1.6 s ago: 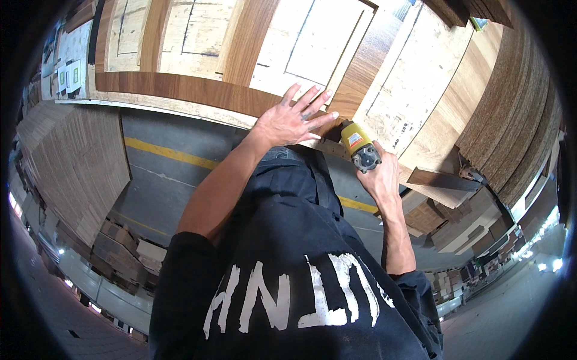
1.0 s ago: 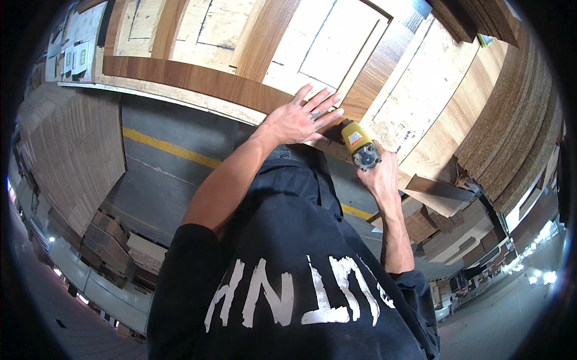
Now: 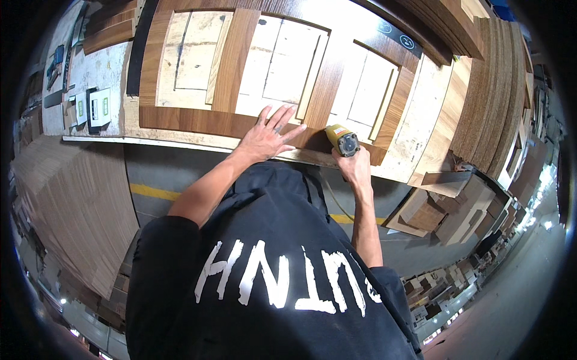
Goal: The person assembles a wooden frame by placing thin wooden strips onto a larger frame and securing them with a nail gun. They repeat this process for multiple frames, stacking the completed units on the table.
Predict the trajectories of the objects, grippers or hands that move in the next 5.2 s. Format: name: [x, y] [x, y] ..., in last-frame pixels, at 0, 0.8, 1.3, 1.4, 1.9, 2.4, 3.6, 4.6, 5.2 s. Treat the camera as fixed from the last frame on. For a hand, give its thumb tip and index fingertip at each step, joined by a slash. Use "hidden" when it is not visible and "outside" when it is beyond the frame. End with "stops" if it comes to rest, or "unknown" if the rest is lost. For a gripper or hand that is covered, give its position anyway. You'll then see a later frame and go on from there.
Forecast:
yellow pneumatic nail gun: [343, 141] [334, 150] [334, 148] [334, 148] [329, 144] [331, 155] [265, 133] [253, 131] [262, 142]
left hand: [291, 150]/[306, 126] [294, 150]/[307, 126] [295, 151]/[308, 126] [295, 150]/[307, 126] [293, 148]/[305, 122] [239, 136]/[242, 106] [223, 137]/[230, 109] [215, 124]/[226, 105] [212, 133]/[192, 93]
right hand: [337, 148]/[343, 146] [337, 161]/[340, 150] [334, 160]/[339, 150] [334, 160]/[338, 148] [331, 157]/[334, 146] [328, 167]/[331, 156] [258, 146]/[266, 133] [253, 146]/[257, 125] [258, 155]/[267, 141]

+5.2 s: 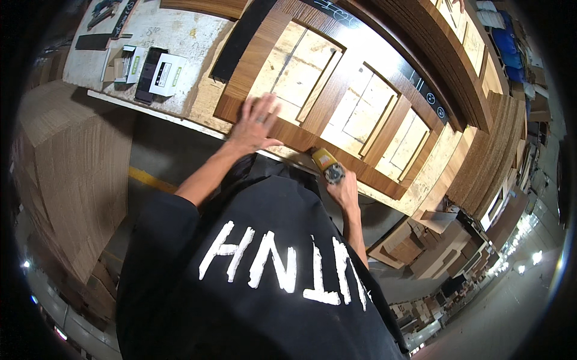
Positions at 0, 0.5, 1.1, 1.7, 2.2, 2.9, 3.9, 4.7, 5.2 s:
yellow pneumatic nail gun: [328, 166] [333, 178] [256, 134] [238, 104] [245, 112] [240, 111] [251, 118] [440, 178] [443, 193]
left hand: [281, 146]/[279, 104] [237, 123]/[217, 90] [244, 128]/[229, 92] stops
right hand: [324, 177]/[331, 166] [327, 185]/[330, 175] [278, 158]/[284, 138] [259, 131]/[272, 120] [264, 141]/[274, 124] [262, 141]/[271, 120] [272, 145]/[281, 125] [424, 175]/[428, 177] [409, 149]/[418, 147]

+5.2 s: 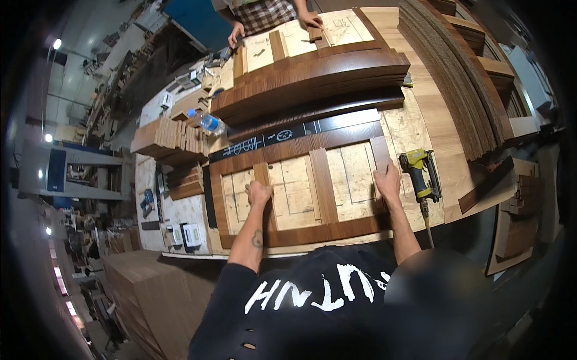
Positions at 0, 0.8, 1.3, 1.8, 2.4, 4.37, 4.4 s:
yellow pneumatic nail gun: [420, 175] [420, 175] [420, 175] [420, 175] [420, 175] [396, 131] [396, 132]
brown wooden frame with three openings: [293, 189] [276, 169] [293, 203] [292, 195] [290, 193] [292, 200] [292, 200]
left hand: [272, 188]/[256, 186] [242, 176]/[224, 176] [250, 255]/[265, 250] [264, 239]/[268, 246] [258, 236]/[266, 246] [327, 176]/[315, 161] [327, 177]/[315, 161]
right hand: [376, 173]/[388, 161] [433, 155]/[417, 142] [413, 193]/[403, 190] [384, 187]/[395, 175] [381, 181]/[394, 167] [402, 146]/[404, 142] [403, 146]/[404, 142]

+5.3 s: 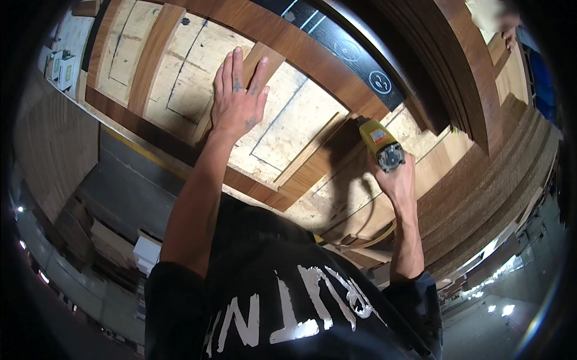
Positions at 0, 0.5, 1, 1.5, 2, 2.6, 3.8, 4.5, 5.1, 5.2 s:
yellow pneumatic nail gun: [381, 146] [315, 221] [305, 221] [308, 220] [301, 215] [273, 217] [243, 185] [242, 184] [232, 177] [232, 177]
left hand: [264, 88]/[265, 56] [270, 79]/[268, 49] [266, 79]/[262, 50] [269, 77]/[264, 46] [268, 77]/[263, 46] [269, 83]/[266, 52] [167, 56]/[157, 33] unknown
right hand: [371, 157]/[379, 150] [310, 231]/[317, 217] [303, 231]/[309, 218] [303, 226]/[312, 221] [300, 226]/[306, 215] [272, 229]/[280, 216] [243, 201]/[253, 178] [241, 200]/[251, 178] [230, 195]/[244, 171] [233, 196]/[245, 172]

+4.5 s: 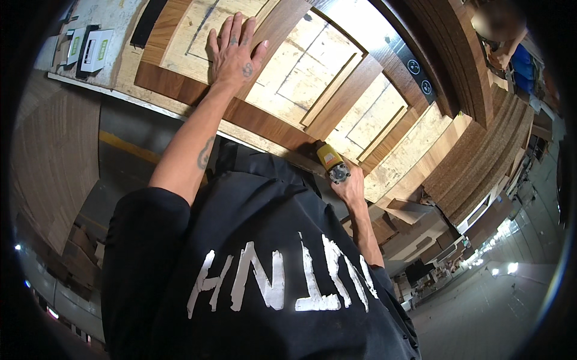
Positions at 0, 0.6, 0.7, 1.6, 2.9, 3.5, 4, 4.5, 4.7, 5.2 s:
yellow pneumatic nail gun: [333, 164] [326, 158] [328, 158] [402, 85] [374, 81] [345, 21] [347, 21] [330, 6] [327, 4] [291, 125]
right hand: [331, 177]/[336, 158] [325, 174]/[332, 152] [330, 174]/[335, 153] [396, 91]/[398, 88] [369, 88]/[373, 83] [335, 28]/[342, 24] [335, 30]/[342, 26] [320, 15]/[326, 10] [319, 16]/[326, 9] [280, 138]/[289, 124]

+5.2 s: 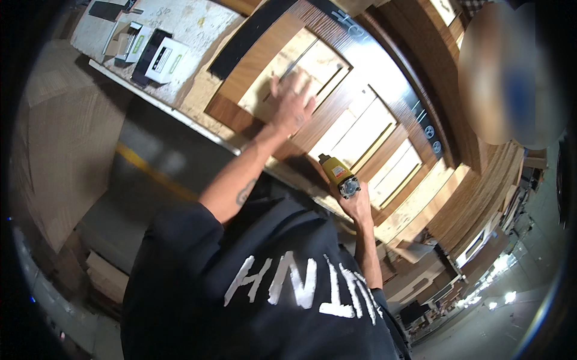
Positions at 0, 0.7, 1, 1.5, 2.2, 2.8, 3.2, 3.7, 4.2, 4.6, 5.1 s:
yellow pneumatic nail gun: [340, 177] [319, 173] [319, 170] [313, 161] [328, 206] [277, 143] [260, 127] [260, 127] [253, 122] [257, 123] [338, 42]
left hand: [311, 99]/[304, 76] [249, 73]/[231, 54] [249, 72]/[231, 53] [251, 71]/[233, 52] [186, 159]/[182, 152] [226, 107]/[218, 69] unknown
right hand: [332, 188]/[337, 176] [313, 185]/[319, 169] [311, 183]/[321, 171] [308, 173]/[312, 162] [325, 217]/[328, 207] [263, 155]/[272, 146] [246, 140]/[265, 126] [252, 140]/[265, 124] [249, 139]/[262, 115] [251, 135]/[261, 122] [328, 48]/[336, 46]

